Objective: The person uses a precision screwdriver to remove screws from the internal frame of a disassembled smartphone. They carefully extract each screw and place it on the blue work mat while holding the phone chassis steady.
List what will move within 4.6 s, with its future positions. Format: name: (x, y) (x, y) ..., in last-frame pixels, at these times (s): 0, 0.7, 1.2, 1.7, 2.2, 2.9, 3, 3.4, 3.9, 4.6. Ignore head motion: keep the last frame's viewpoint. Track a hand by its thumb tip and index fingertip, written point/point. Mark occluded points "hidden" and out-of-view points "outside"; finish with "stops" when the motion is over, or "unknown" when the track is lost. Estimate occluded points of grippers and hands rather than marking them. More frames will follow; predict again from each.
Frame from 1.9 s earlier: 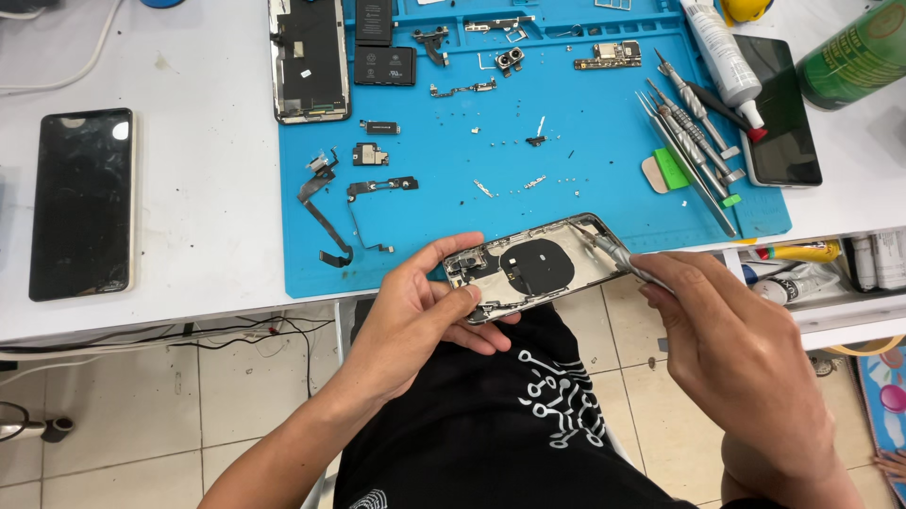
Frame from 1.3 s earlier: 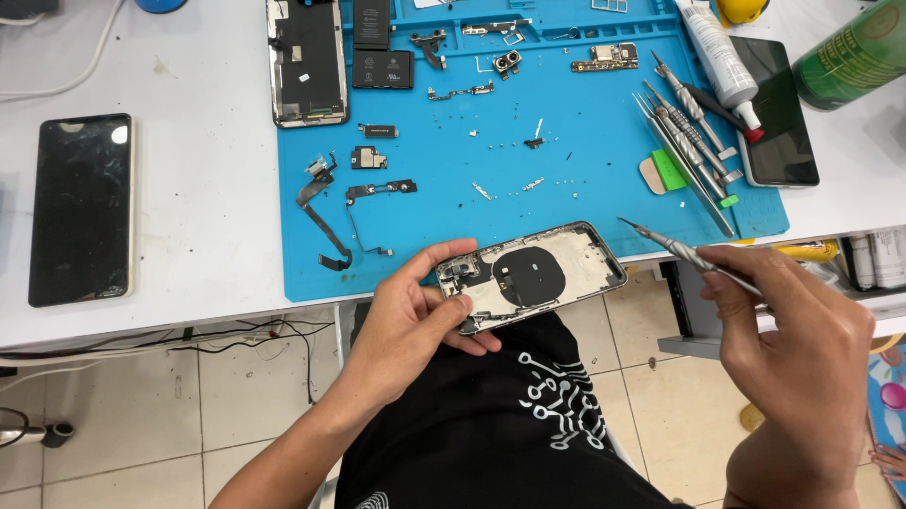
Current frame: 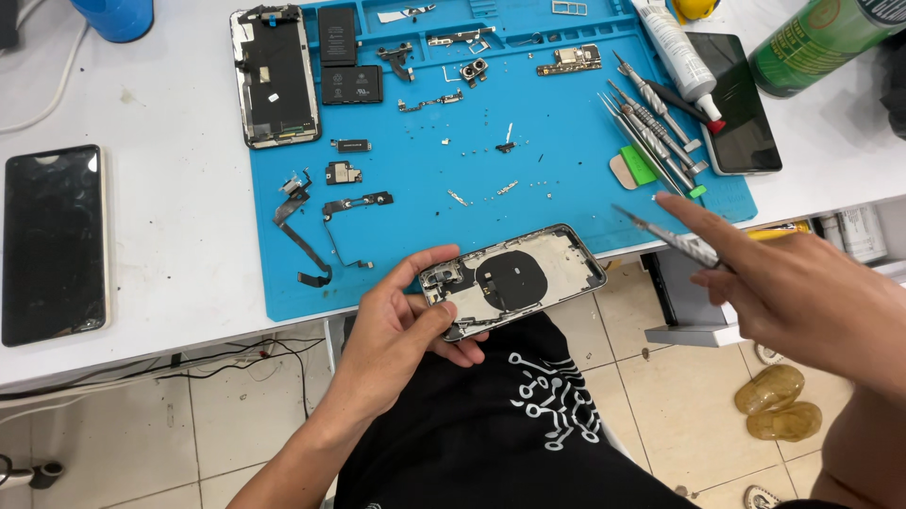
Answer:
silver precision screwdriver: (688, 246) (589, 274) (572, 274) (563, 278) (564, 275) (567, 274) (565, 273) (568, 276) (657, 256) (639, 267)
right hand: (726, 281)/(667, 193) (631, 299)/(615, 301) (612, 293)/(593, 293) (569, 319)/(579, 297) (573, 313)/(579, 288) (646, 311)/(576, 287) (578, 327)/(582, 278) (606, 305)/(581, 287) (684, 276)/(677, 255) (656, 302)/(633, 239)

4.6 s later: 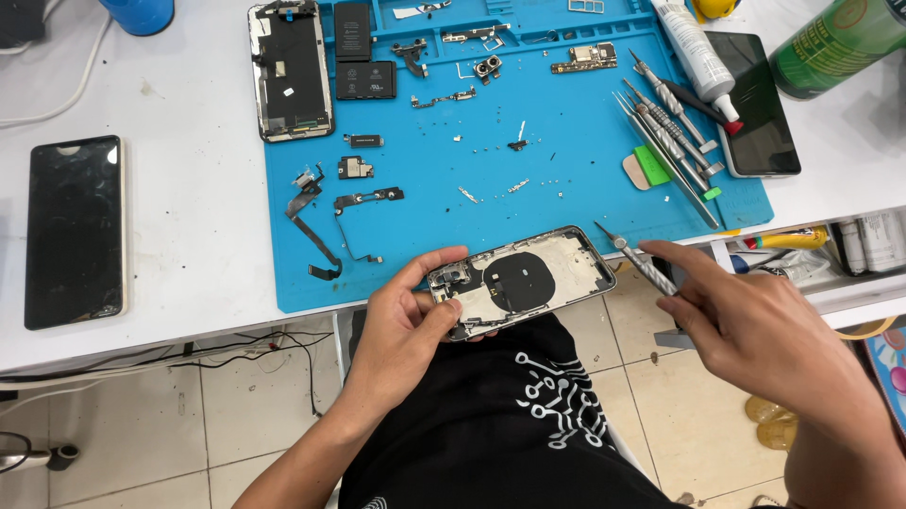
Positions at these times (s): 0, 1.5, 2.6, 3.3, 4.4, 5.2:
silver precision screwdriver: (650, 270) (659, 274) (556, 284) (552, 290) (550, 280) (561, 280)
right hand: (667, 306)/(645, 242) (677, 311)/(680, 281) (574, 309)/(573, 304) (600, 320)/(554, 305) (557, 344)/(564, 287) (616, 315)/(577, 286)

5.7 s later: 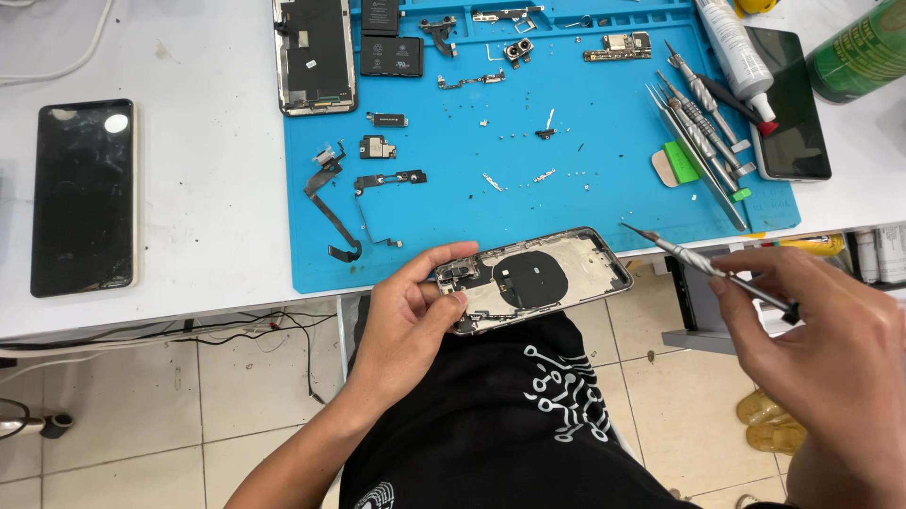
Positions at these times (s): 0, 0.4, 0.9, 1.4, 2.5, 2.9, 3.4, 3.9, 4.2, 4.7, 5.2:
silver precision screwdriver: (702, 263) (671, 272) (670, 268) (688, 281) (736, 267) (590, 286) (539, 272) (539, 260) (589, 221) (627, 209) (699, 173)
thin silver metal strip: hidden hidden hidden hidden hidden hidden hidden hidden (563, 214) (608, 208) (615, 206)
right hand: (720, 280)/(720, 259) (694, 303)/(670, 247) (701, 305)/(634, 224) (719, 302)/(633, 224) (817, 284)/(808, 262) (620, 264)/(574, 254) (577, 242)/(580, 258) (568, 234)/(586, 251) (600, 228)/(575, 214) (638, 217)/(624, 203) (675, 182)/(673, 179)

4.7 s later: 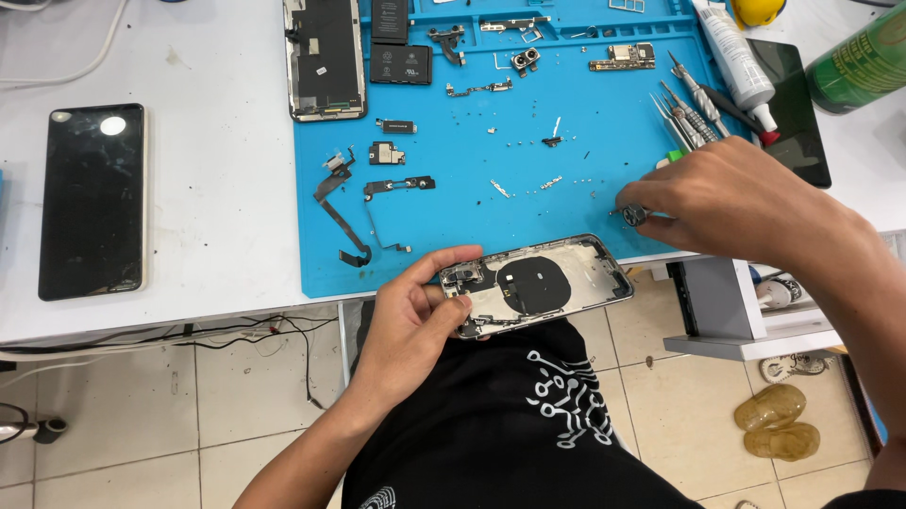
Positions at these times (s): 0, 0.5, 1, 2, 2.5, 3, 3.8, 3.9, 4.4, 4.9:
open phone chassis with black coil: (537, 284) (538, 286) (533, 284) (518, 285) (519, 284) (519, 285) (545, 303) (548, 306) (552, 314) (559, 320)
silver precision screwdriver: (633, 215) (707, 180) (718, 320) (522, 312) (523, 306) (524, 306) (595, 333) (600, 339) (608, 357) (615, 360)
left hand: (466, 296)/(484, 249) (467, 298)/(485, 249) (468, 301)/(477, 244) (463, 307)/(464, 248) (463, 306)/(464, 251) (463, 307)/(464, 252) (480, 341)/(483, 267) (478, 347)/(482, 274) (482, 355)/(487, 282) (478, 358)/(482, 278)
right hand: (644, 223)/(630, 210) (684, 189)/(681, 186) (746, 335)/(719, 330) (563, 344)/(537, 349) (557, 339)/(536, 340) (553, 335)/(537, 338) (620, 365)/(642, 379) (624, 373)/(649, 387) (631, 389)/(658, 401) (631, 408)/(654, 414)

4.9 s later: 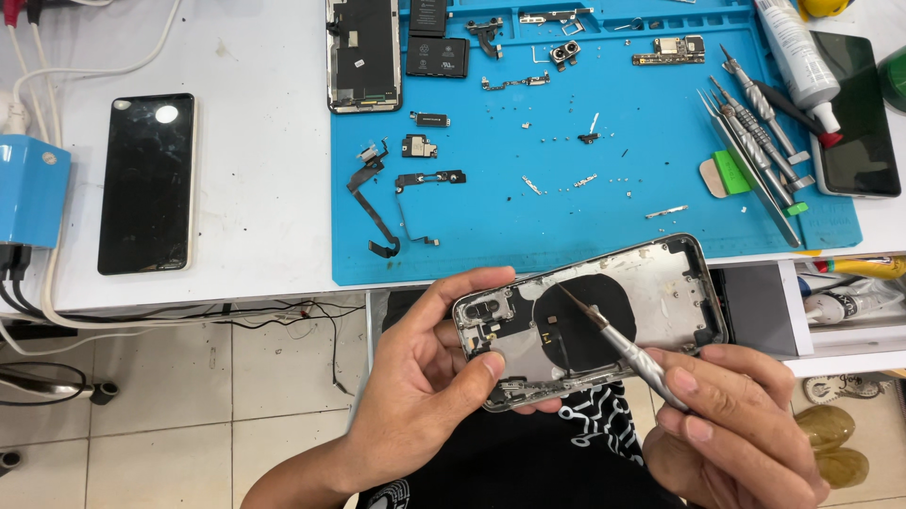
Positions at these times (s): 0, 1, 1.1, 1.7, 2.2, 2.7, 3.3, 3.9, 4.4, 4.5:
open phone chassis with black coil: (587, 321) (575, 303) (572, 297) (553, 289) stops
silver precision screwdriver: (644, 366) (600, 337) (595, 331) (559, 315) (556, 308) (555, 308) (565, 306) stops
left hand: (502, 354)/(510, 274) (504, 337)/(506, 260) (504, 330)/(505, 255) (495, 313)/(497, 255) (490, 310)/(495, 253) stops
right hand: (658, 416)/(683, 425) (619, 373)/(630, 393) (608, 370)/(622, 382) (557, 345)/(574, 340) (579, 343)/(565, 335) (528, 366)/(563, 332) (598, 331)/(577, 326) (562, 360)/(581, 311) (562, 358)/(583, 309) (587, 340)/(578, 316)

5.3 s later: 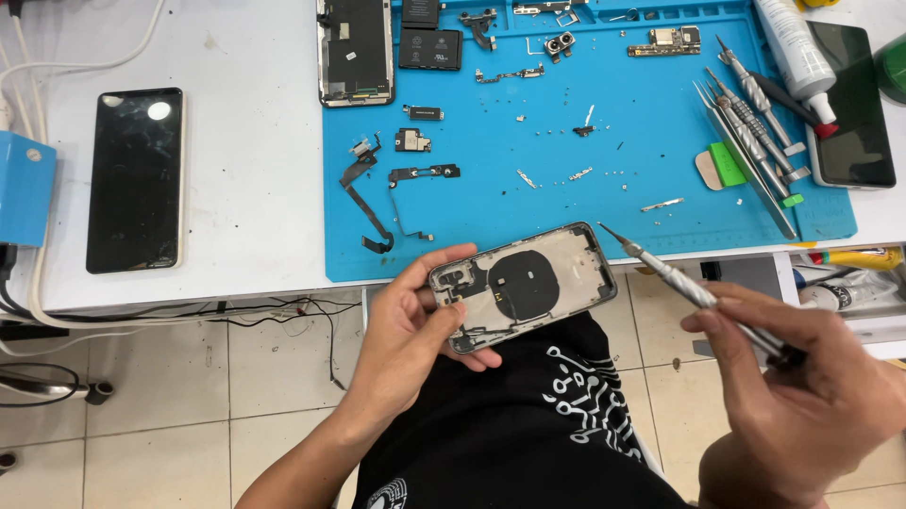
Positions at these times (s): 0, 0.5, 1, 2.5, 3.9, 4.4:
silver precision screwdriver: (694, 291) (667, 283) (668, 290) (530, 309) (520, 317) (511, 306)
right hand: (705, 299)/(730, 299) (685, 323)/(663, 258) (686, 318)/(628, 234) (584, 345)/(552, 330) (553, 362)/(519, 334) (514, 389)/(523, 318)

